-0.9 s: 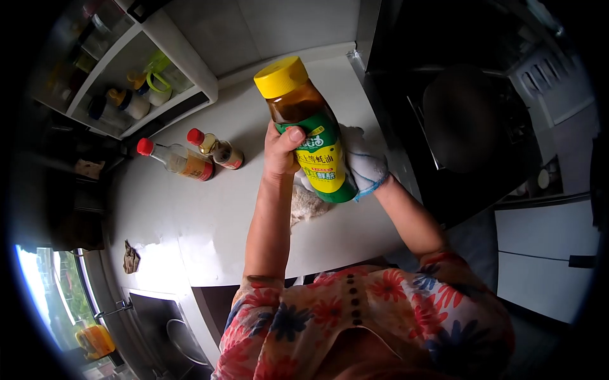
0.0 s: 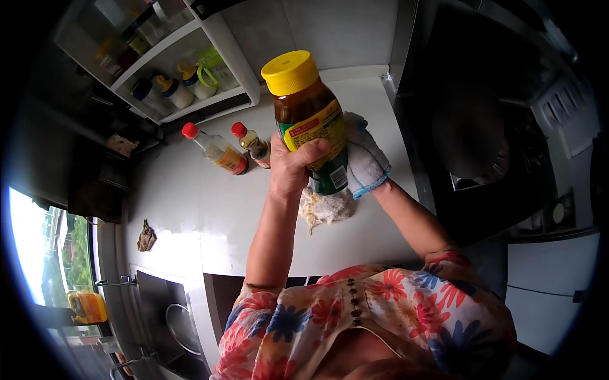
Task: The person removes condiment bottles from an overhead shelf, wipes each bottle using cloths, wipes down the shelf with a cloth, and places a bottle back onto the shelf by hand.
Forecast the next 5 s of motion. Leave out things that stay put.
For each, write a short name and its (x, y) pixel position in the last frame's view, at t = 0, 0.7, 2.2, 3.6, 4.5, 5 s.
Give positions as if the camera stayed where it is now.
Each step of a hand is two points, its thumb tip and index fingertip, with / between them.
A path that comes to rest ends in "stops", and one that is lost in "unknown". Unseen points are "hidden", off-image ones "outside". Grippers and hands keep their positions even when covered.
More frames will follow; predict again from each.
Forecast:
oyster sauce bottle with yellow cap and green-yellow label: (308, 123) (347, 163) (289, 113) (279, 95) (275, 85) (313, 6)
white cloth with blue trim: (365, 160) (363, 147) (330, 175) (328, 155) (338, 162) (338, 162)
left hand: (325, 143)/(318, 111) (346, 206)/(354, 153) (304, 128)/(300, 101) (278, 95)/(284, 73) (288, 79)/(282, 72) (308, 68)/(273, 35)
right hand: (334, 141)/(332, 139) (354, 150)/(325, 116) (324, 172)/(317, 140) (341, 118)/(328, 119) (321, 129)/(331, 96) (303, 54)/(305, 22)

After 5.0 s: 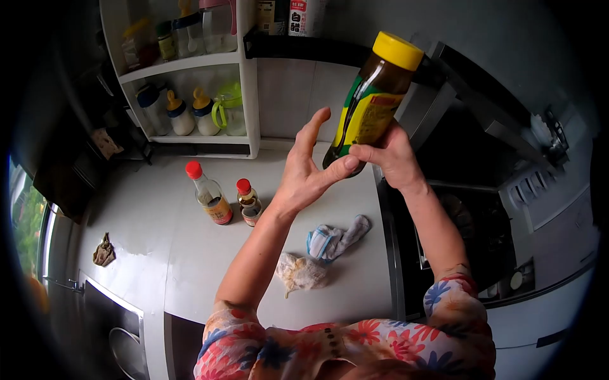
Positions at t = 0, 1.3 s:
oyster sauce bottle with yellow cap and green-yellow label: (374, 104) (407, 38)
left hand: (359, 166)/(322, 113) (337, 200)/(326, 176)
right hand: (354, 150)/(358, 114) (411, 48)/(409, 39)

